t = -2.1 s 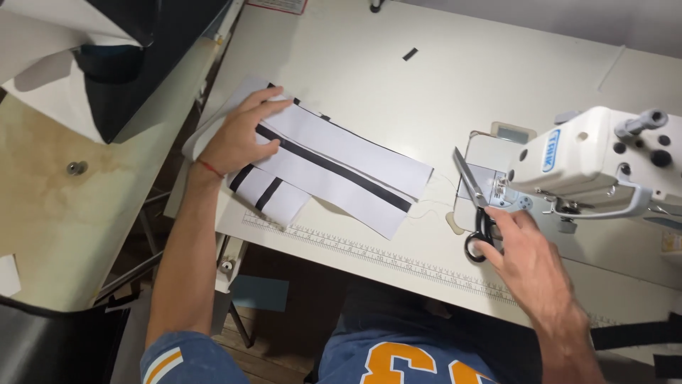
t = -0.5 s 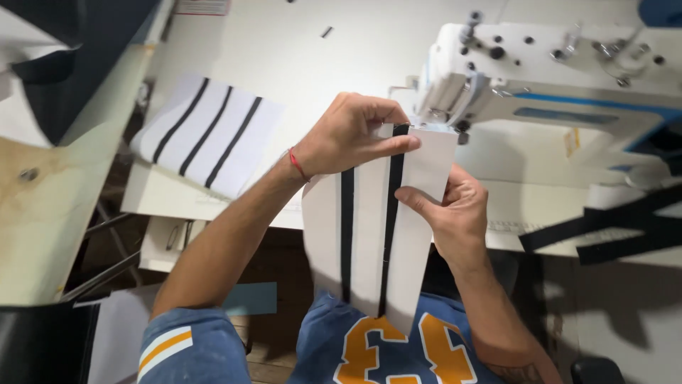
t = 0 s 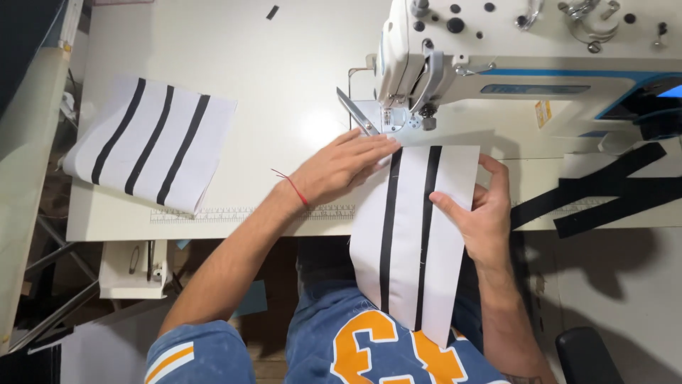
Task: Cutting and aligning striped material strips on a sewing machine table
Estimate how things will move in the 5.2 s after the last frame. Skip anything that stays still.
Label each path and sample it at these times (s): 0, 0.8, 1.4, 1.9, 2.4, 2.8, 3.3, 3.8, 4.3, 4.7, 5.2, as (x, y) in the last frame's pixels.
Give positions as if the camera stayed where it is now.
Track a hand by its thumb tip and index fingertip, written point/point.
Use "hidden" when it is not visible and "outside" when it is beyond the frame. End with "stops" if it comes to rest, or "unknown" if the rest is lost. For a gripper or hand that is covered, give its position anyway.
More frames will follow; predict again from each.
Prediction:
white fabric panel with two black stripes: (413, 233) (378, 214) (371, 207) (372, 204) (370, 203) (370, 200) stops
black-handled scissors: (373, 133) (275, 93) stops
left hand: (377, 160)/(396, 143) (368, 135)/(343, 96) (391, 181)/(393, 131) (389, 181)/(393, 129) (389, 182)/(391, 129) (389, 181)/(390, 126) (397, 174)/(388, 130) (395, 176)/(387, 128) (394, 174)/(387, 127) (395, 174)/(387, 128) (384, 201)/(384, 134)
right hand: (432, 192)/(475, 154) (389, 165)/(407, 126) (401, 147)/(401, 128) (403, 142)/(399, 122) (404, 140)/(398, 122) (403, 138)/(396, 123) (406, 124)/(412, 118) (515, 130)/(537, 120) (537, 151)/(567, 138) (455, 159)/(467, 137) (391, 205)/(388, 171)

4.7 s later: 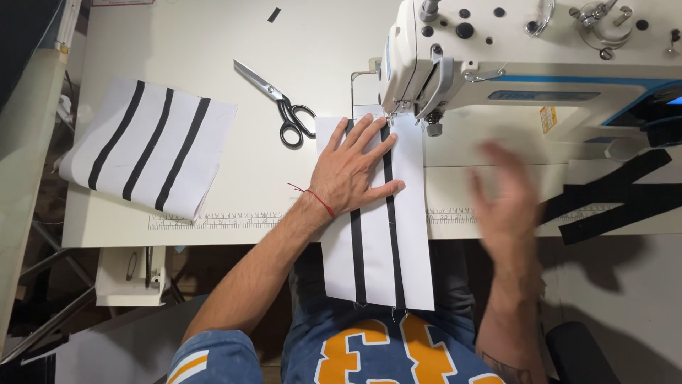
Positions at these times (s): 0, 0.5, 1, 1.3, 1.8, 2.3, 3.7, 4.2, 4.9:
white fabric panel with two black stripes: (374, 211) (374, 211) (375, 207) (376, 200) (375, 186) (375, 183) (371, 158) stops
black-handled scissors: (278, 97) (278, 97) (278, 97) (278, 97) (274, 96) (270, 93) (258, 87) stops
left hand: (403, 186)/(396, 138) (393, 213)/(392, 145) (393, 202)/(388, 137) (391, 198)/(389, 128) (390, 183)/(387, 113) (386, 183)/(388, 112) (373, 238)/(392, 213) (384, 248)/(393, 227) (392, 229)/(402, 190)
right hand: (467, 171)/(479, 149) (399, 217)/(396, 182) (404, 216)/(400, 181) (406, 209)/(401, 174) (406, 193)/(402, 159) (413, 219)/(395, 189) (395, 246)/(388, 211) (399, 237)/(396, 230) (398, 236)/(398, 221)

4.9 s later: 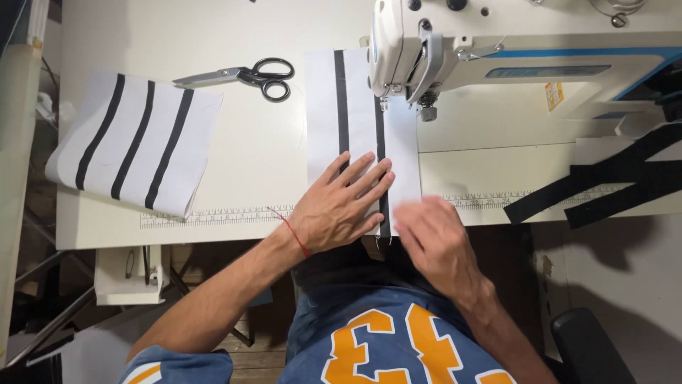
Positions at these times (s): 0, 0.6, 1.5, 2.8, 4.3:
white fabric panel with two black stripes: (362, 144) (362, 145) (360, 144) (359, 101) (359, 77)
left hand: (383, 218)/(394, 177) (355, 237)/(391, 218) (384, 210)/(391, 153) (375, 154)/(373, 77) (384, 170)/(388, 76)
right hand: (389, 226)/(390, 210) (362, 246)/(388, 176) (367, 266)/(387, 205) (365, 236)/(389, 175) (376, 209)/(393, 160)

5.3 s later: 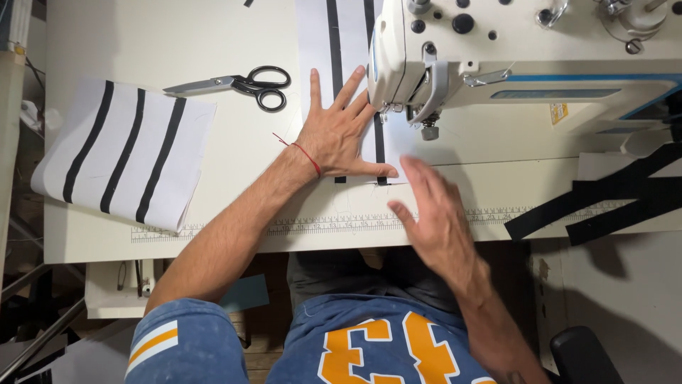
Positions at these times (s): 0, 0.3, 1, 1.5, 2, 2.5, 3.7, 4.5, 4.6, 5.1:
white fabric panel with two black stripes: (356, 87) (357, 89) (358, 84) (359, 67) (358, 59) (360, 49) (347, 31) (351, 28) (352, 34) (356, 42)
left hand: (397, 177)/(389, 83) (394, 180)/(389, 86) (378, 178)/(387, 82) (381, 162)/(382, 70) (382, 151)/(402, 71) (379, 141)/(396, 81) (373, 118)/(386, 57) (373, 116)/(391, 58) (369, 89)/(378, 29) (347, 18)/outside
right hand: (388, 203)/(400, 158) (374, 181)/(386, 144) (375, 217)/(386, 176) (372, 203)/(388, 159) (368, 192)/(386, 148) (369, 184)/(386, 140) (574, 179)/(626, 157) (449, 194)/(455, 181) (356, 221)/(355, 203) (282, 108)/(276, 111)

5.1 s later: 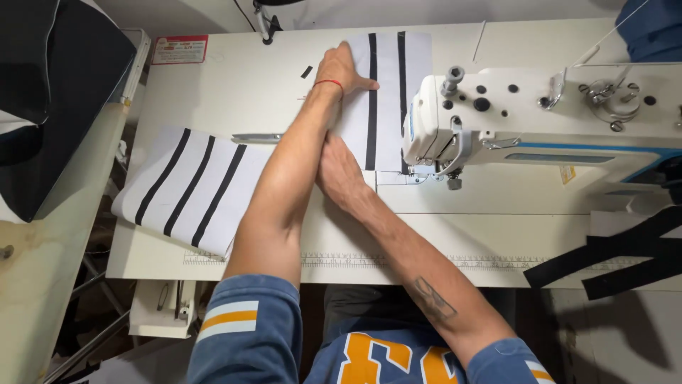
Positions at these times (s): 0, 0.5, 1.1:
white fabric panel with two black stripes: (386, 102) (329, 109) (266, 175)
black-handled scissors: (283, 139) (342, 253) (360, 204)
left hand: (380, 84)/(349, 52) (298, 112)/(282, 96) (240, 187)/(214, 173)
right hand: (321, 153)/(316, 155) (365, 288)/(357, 263) (361, 212)/(350, 230)

